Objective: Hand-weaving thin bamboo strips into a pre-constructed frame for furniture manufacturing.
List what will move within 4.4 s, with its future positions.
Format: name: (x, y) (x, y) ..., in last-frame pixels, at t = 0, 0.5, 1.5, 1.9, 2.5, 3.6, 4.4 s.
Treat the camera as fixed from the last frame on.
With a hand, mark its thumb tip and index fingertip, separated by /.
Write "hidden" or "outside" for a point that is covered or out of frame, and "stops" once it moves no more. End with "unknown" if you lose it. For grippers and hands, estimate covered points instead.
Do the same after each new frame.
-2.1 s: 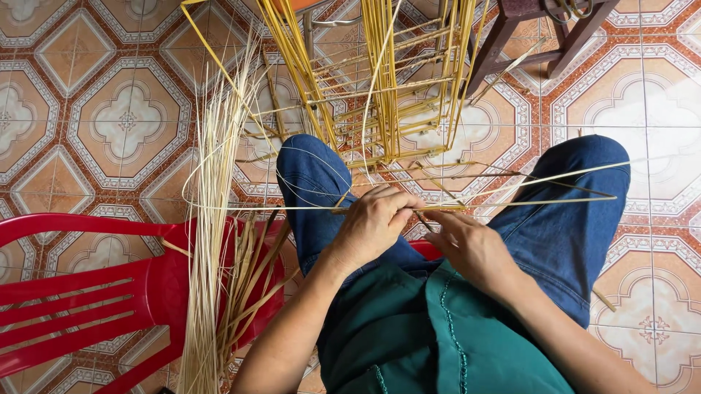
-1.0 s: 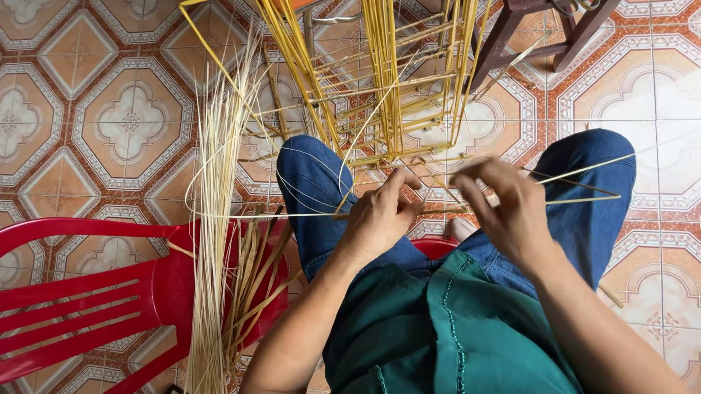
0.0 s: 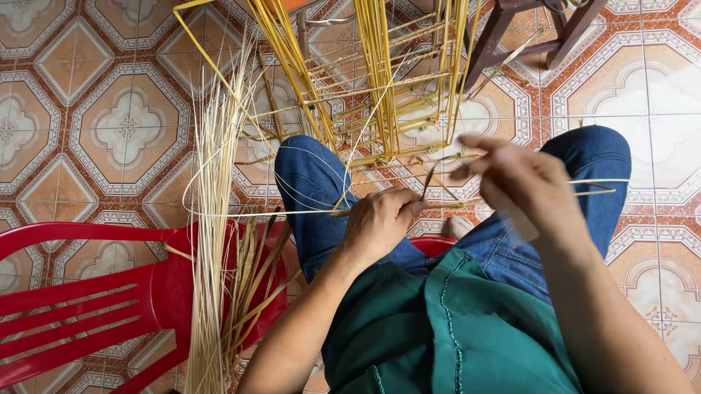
flat tan binding strip: (580, 182) (529, 188) (527, 187) (527, 185) (483, 184) (433, 214) (447, 202)
right hand: (496, 157)/(466, 152) (433, 235)/(428, 214) (437, 234)/(431, 213) (440, 241)/(440, 232) (444, 228)/(440, 212) (448, 235)/(449, 224) (449, 172)/(441, 161)

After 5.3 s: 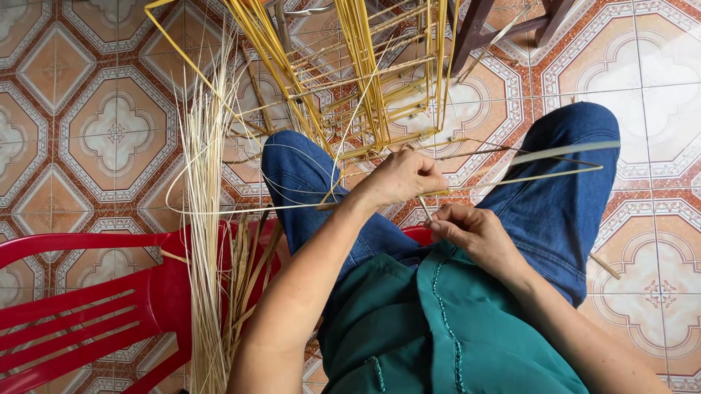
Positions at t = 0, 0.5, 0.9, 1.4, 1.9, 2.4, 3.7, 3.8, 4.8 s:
flat tan binding strip: (425, 208) (461, 241) (433, 198) (435, 200) (435, 200) (439, 210) (465, 207) (430, 179) (426, 219)
left hand: (443, 183)/(434, 186) (419, 182)/(420, 176) (428, 191)/(417, 182) (431, 191)/(415, 183) (429, 192)/(417, 184) (419, 182)/(429, 183) (434, 198)/(428, 189) (433, 192)/(427, 188) (397, 209)/(396, 192)
right hand: (436, 225)/(435, 229) (455, 207)/(441, 212) (480, 192)/(455, 195) (434, 214)/(427, 215) (432, 212)/(421, 209) (451, 218)/(440, 223) (465, 187)/(447, 195) (480, 171)/(452, 174) (461, 220)/(453, 228)

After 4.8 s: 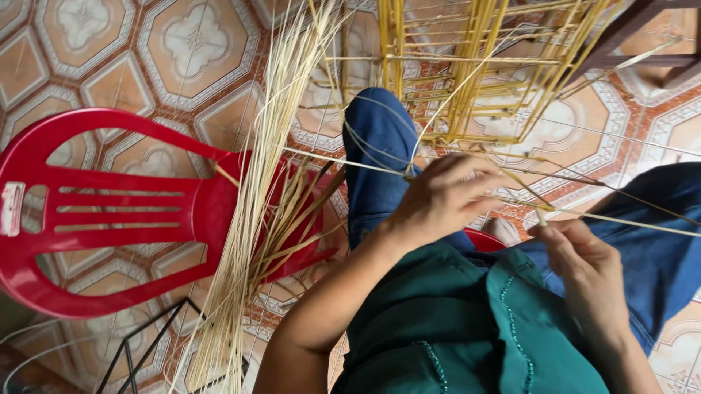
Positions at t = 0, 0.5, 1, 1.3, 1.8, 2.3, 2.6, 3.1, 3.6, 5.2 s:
rectangular frame with woven strips: (537, 192) (520, 182) (521, 178) (520, 180) (564, 171) stops
flat tan binding strip: (541, 219) (527, 225) (534, 225) (531, 228) (623, 152) stops
wide tan binding strip: hidden (315, 187) (239, 207) (71, 196) (460, 193) (545, 211) (551, 201) (539, 188) (528, 193) (485, 193)
left hand: (489, 200)/(495, 182) (311, 196)/(304, 193) (237, 198)/(235, 193) (56, 191)/(48, 192) (436, 193)/(442, 186) (528, 212)/(530, 211) (538, 207)/(534, 199) (534, 196)/(528, 188) (526, 201)/(518, 196) (203, 167)/(214, 168)
right hand: (547, 233)/(531, 238) (546, 232)/(534, 234) (550, 232)/(537, 233) (545, 232)/(532, 229) (546, 238)/(547, 219) (575, 232)/(572, 214) (567, 207)/(565, 200) (535, 200)/(537, 196) (524, 202)/(527, 200) outside

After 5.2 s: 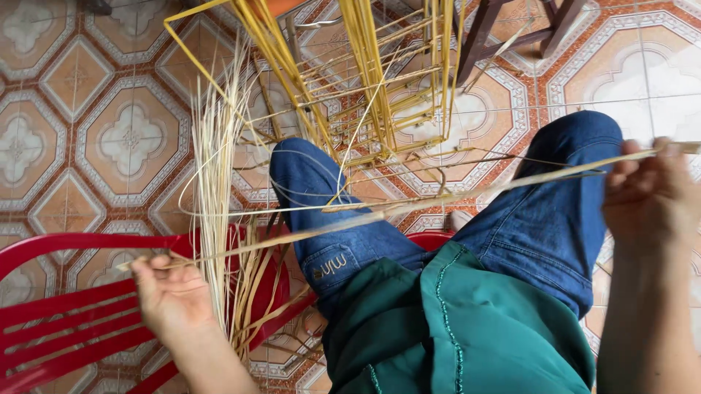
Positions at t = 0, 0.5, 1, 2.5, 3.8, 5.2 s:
wide tan binding strip: (400, 209) hidden hidden (566, 228) (528, 197) (454, 188)
left hand: (132, 263)/(144, 260) (129, 238)/(131, 237) (410, 176)/(410, 169) (439, 177)/(431, 172) (435, 203)/(439, 187) (436, 180)/(432, 175)

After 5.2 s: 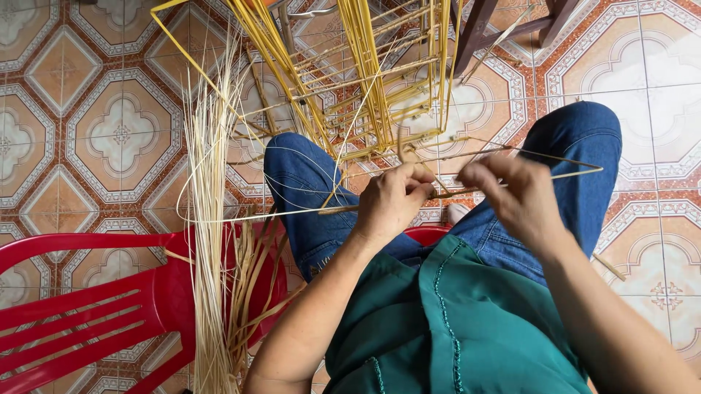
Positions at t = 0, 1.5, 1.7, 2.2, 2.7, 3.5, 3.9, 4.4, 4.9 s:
rectangular frame with woven strips: (449, 176) (448, 162) (445, 170) (428, 179) (424, 185) (424, 193) (427, 190) (406, 208) (406, 208)
wide tan binding strip: (449, 194) (428, 146) (431, 158) (433, 148) (426, 151) (427, 154) (434, 155) (426, 198) (426, 198)
long thin pale bamboo strip: hidden hidden hidden hidden hidden (217, 255) (74, 290) (428, 186) (397, 211)
left hand: (430, 186)/(427, 180) (429, 176)/(425, 180) (423, 168)/(416, 163) (245, 218)/(244, 206) (297, 82)/(251, 53) (206, 270)/(205, 271) (78, 311)/(64, 306) (328, 233)/(341, 223) (284, 274)/(284, 262)
right hand: (464, 180)/(458, 177) (438, 182)/(438, 175) (438, 186)/(439, 177) (443, 172)/(450, 169) (448, 179)/(456, 179) (453, 181)/(462, 179) (455, 178)/(464, 172) (528, 184)/(518, 154) (514, 166)/(497, 176)

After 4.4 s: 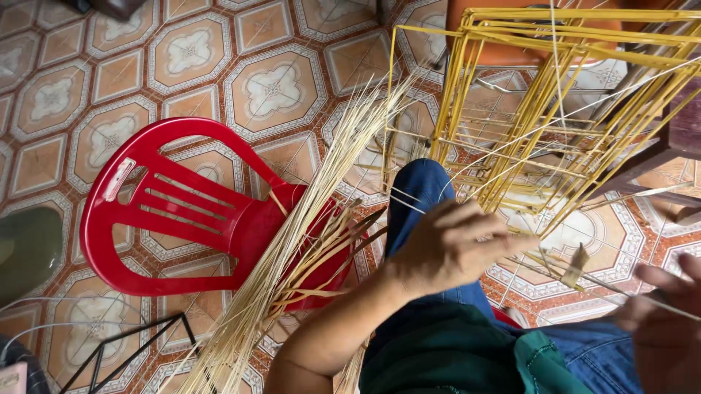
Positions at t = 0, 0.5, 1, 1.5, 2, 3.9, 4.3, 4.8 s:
rectangular frame with woven strips: (559, 265) (559, 265) (554, 247) (574, 268) stops
long thin pale bamboo strip: (548, 257) (499, 262) (269, 165) (545, 126) (584, 87) stops
long thin pale bamboo strip: hidden hidden hidden hidden hidden (249, 95) (469, 210) (430, 220)
left hand: (499, 237)/(532, 235) (412, 250)/(421, 240) (262, 203)/(263, 189) (479, 185)/(478, 161) (521, 236)/(534, 213) (242, 119)/(236, 98) (541, 229)/(570, 209) (408, 178)/(438, 173)
right hand: (670, 310)/(672, 278) (661, 287)/(635, 286) (570, 268)/(558, 258) (504, 250)/(483, 234) outside (658, 258)/(639, 247) (689, 246)/(652, 238) outside

